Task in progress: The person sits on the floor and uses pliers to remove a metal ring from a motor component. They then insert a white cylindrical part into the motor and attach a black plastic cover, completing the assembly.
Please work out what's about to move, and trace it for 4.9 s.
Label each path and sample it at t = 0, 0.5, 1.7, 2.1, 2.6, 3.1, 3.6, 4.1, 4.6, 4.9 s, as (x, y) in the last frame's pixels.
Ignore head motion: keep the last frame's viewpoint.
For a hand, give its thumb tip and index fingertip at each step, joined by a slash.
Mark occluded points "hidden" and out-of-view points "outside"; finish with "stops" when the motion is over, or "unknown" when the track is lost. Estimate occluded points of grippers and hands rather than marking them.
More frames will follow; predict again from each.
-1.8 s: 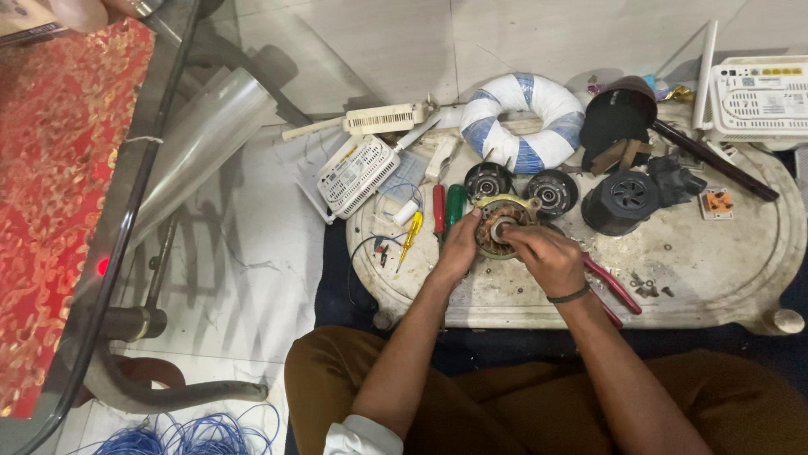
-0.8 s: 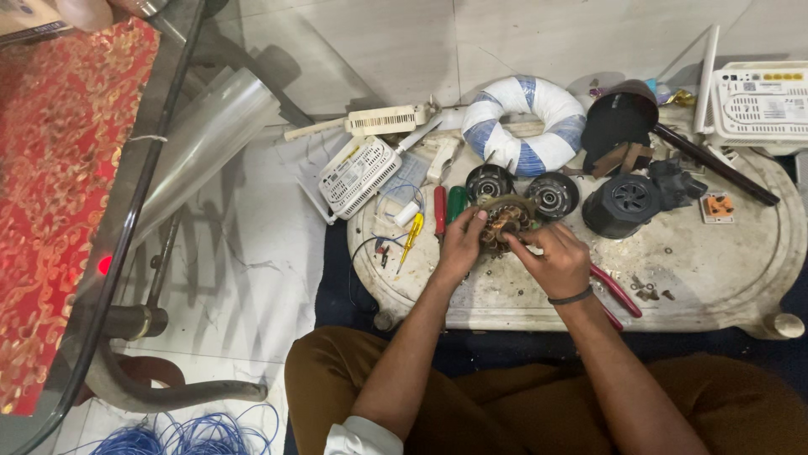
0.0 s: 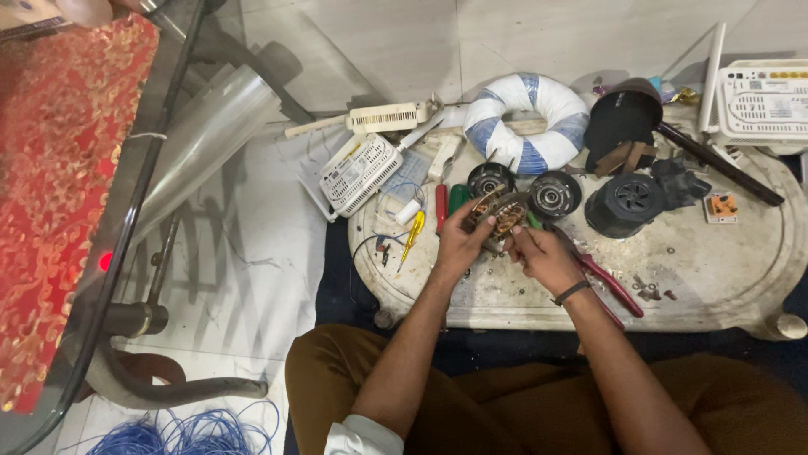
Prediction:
copper-wound motor stator with wired white capacitor: (499, 217) (496, 217) (505, 223) (514, 226) (517, 227) (513, 223) (557, 202) (532, 212) (509, 225) (506, 230)
left hand: (493, 218)/(488, 200) (500, 228)/(491, 202) (505, 246)/(501, 209) (507, 244)/(486, 180) (501, 236)/(499, 199) (469, 205)/(473, 189) (471, 206)/(474, 197) (496, 229)/(476, 174) (481, 212)/(494, 192) (476, 212)/(505, 211)
right hand: (515, 229)/(507, 251) (516, 238)/(514, 238) (511, 242)/(507, 245) (525, 254)/(518, 237) (517, 250)/(513, 241) (521, 242)/(513, 245) (555, 219)/(546, 220) (540, 232)/(537, 225) (517, 239)/(524, 231) (515, 236)/(526, 229)

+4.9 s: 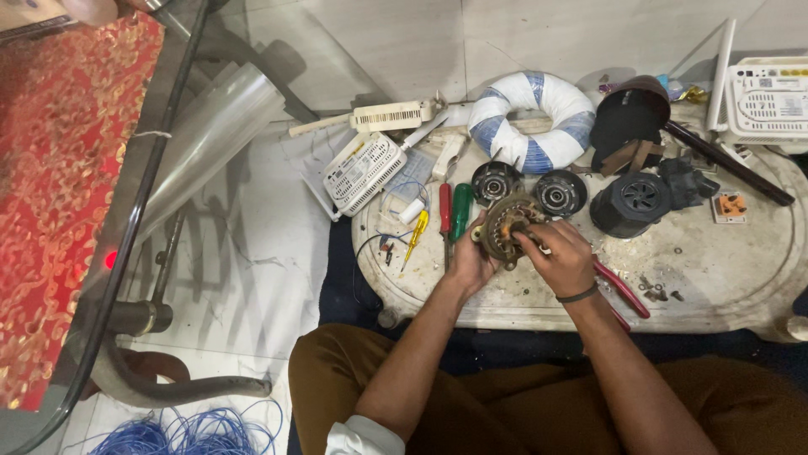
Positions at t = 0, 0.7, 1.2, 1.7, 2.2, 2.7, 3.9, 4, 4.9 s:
copper-wound motor stator with wired white capacitor: (510, 229) (494, 226) (489, 222) (470, 216) (466, 213) (468, 211) (488, 222) stops
metal rotor with shaft: (518, 231) (498, 227) (489, 222) (468, 216) (465, 213) (468, 212) hidden hidden hidden
black round motor end cover: (559, 193) (559, 193) (559, 193) (557, 189) (564, 188) (589, 184) (498, 231) (496, 230) (503, 217)
left hand: (480, 210)/(510, 209) (463, 212)/(501, 204) (452, 204)/(499, 197) (438, 204)/(476, 189) (437, 205)/(472, 189) (436, 204)/(472, 189) (462, 212)/(494, 205) (457, 208)/(491, 199) (455, 206)/(486, 195)
right hand: (519, 236)/(530, 228) (516, 235)/(529, 208) (556, 205)/(560, 189) (550, 232)/(554, 201) (592, 192)/(584, 183) (613, 196)/(616, 172) (510, 226)/(511, 200) (508, 226)/(513, 197) (490, 250)/(523, 183)

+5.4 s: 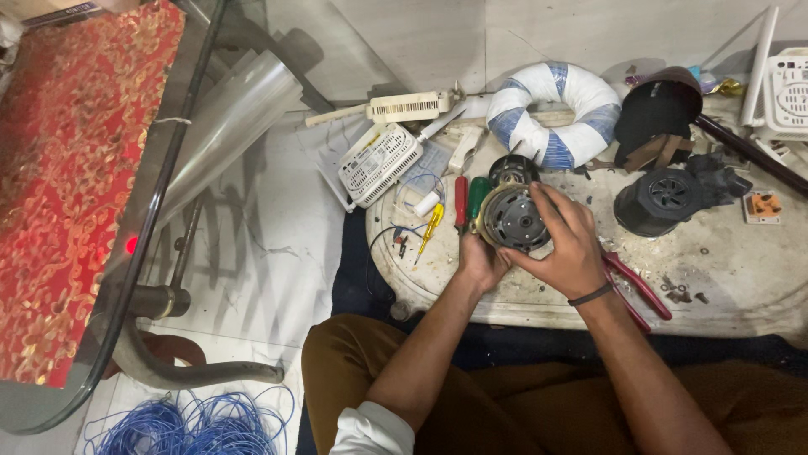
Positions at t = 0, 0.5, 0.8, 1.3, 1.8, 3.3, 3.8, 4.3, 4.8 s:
black round motor end cover: (519, 219) (519, 220) (517, 219) (522, 221) (516, 222) (537, 210) (523, 215) (527, 215) (529, 218)
left hand: (473, 199)/(512, 190) (473, 200)/(512, 191) (475, 202)/(510, 192) (476, 203)/(504, 190) (473, 199)/(505, 188) (488, 211)/(509, 195) (489, 203)/(516, 193) stops
right hand: (505, 255)/(535, 186) (505, 257)/(535, 185) (505, 261)/(530, 187) (513, 262)/(529, 188) (507, 266)/(527, 190) (511, 246)/(566, 176) (497, 247)/(546, 182) (506, 246)/(544, 179) (509, 247)/(551, 182)

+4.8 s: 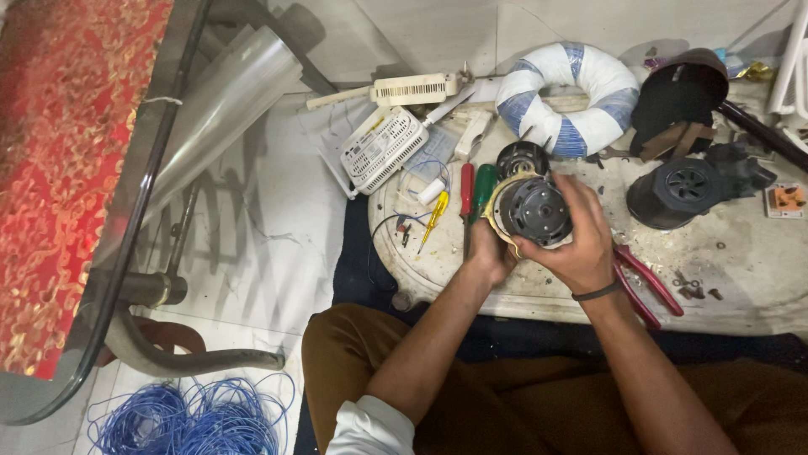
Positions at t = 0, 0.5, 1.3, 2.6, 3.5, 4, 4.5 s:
copper-wound motor stator with wired white capacitor: (520, 209) (519, 203) (549, 199) (532, 200) (467, 174) (494, 184) (520, 197)
metal rotor with shaft: hidden hidden hidden hidden (467, 157) (496, 162) (546, 178)
black round motor end cover: (535, 211) (541, 207) (593, 186) (571, 193) (565, 211) (557, 210) (554, 222)
left hand: (491, 196)/(525, 190) (488, 197)/(520, 187) (513, 196)/(542, 202) (507, 202)/(526, 196) (463, 189)/(473, 175) (491, 197)/(499, 182) (509, 210)/(525, 193)
right hand: (513, 241)/(560, 173) (523, 240)/(554, 176) (629, 197)/(609, 165) (559, 218)/(586, 165) (545, 234)/(582, 182) (538, 236)/(569, 186) (575, 219)/(580, 159)

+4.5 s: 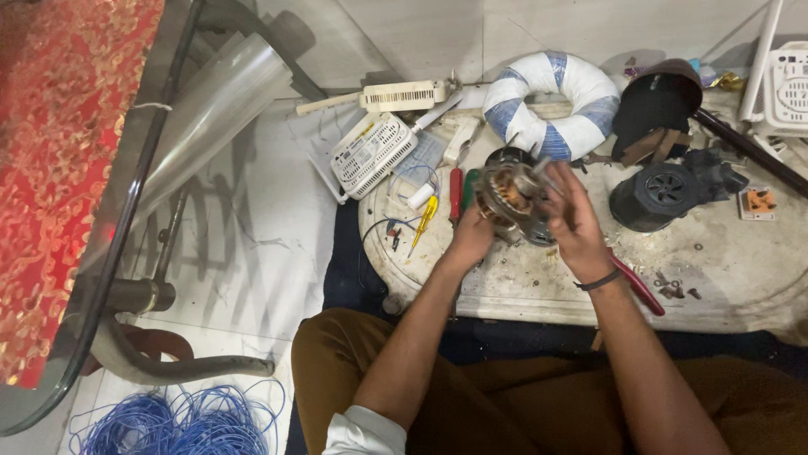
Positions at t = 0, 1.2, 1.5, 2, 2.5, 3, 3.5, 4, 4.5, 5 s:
copper-wound motor stator with wired white capacitor: (506, 200) (489, 197) (507, 204) (513, 208) (533, 217) (563, 208) (525, 211) (507, 201) (509, 207) (515, 212)
metal rotor with shaft: (530, 181) (559, 200) (548, 209) (552, 212) (571, 209) (568, 207) (565, 204) (589, 193) (546, 226) (535, 241)
left hand: (496, 212)/(511, 196) (445, 183)/(479, 177) (517, 207)/(486, 193) (528, 223)/(492, 186) (526, 216)/(514, 177) (501, 194)/(501, 201) (515, 210)/(518, 198) (520, 209)/(508, 189) (516, 227)/(501, 183) (504, 216)/(503, 185)
right hand: (558, 220)/(563, 163) (579, 195)/(569, 177) (564, 196)/(545, 186) (556, 210)/(545, 190) (564, 215)/(563, 190) (609, 206)/(583, 178) (552, 219)/(556, 180) (572, 201)/(595, 166) (516, 235)/(527, 187) (502, 261)/(500, 220)

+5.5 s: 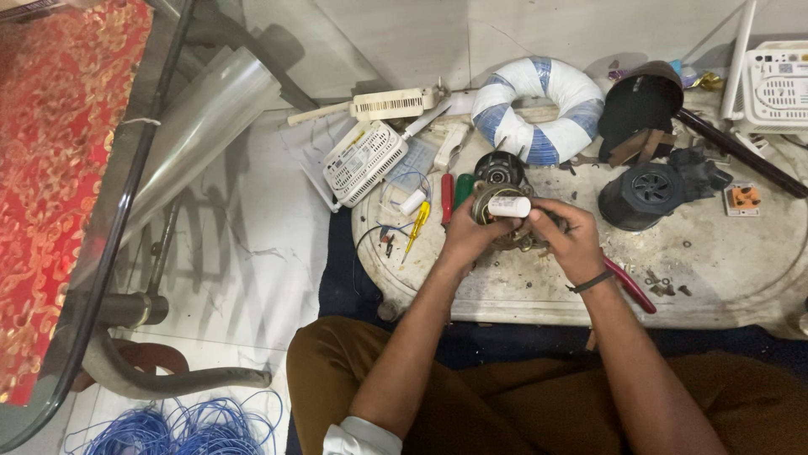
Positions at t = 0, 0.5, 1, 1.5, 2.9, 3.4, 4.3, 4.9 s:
copper-wound motor stator with wired white capacitor: (500, 212) (499, 221) (490, 210) (467, 206) (469, 215) (487, 210) (488, 216) (496, 230)
metal rotor with shaft: (550, 225) (546, 223) (577, 190) (550, 201) (513, 219) (525, 220) (521, 217) (518, 227)
left hand: (517, 223)/(506, 194) (482, 195)/(495, 195) (475, 194)/(489, 189) (425, 199)/(452, 180) (428, 195)/(485, 182) (453, 188)/(492, 191) (446, 184)/(494, 175) (453, 202)/(506, 205)
right hand: (532, 215)/(528, 204) (534, 215)/(524, 205) (572, 198)/(587, 166) (546, 204)/(559, 169) (514, 242)/(503, 214) (530, 230)/(547, 170) (521, 233)/(533, 176) (516, 230)/(522, 197)

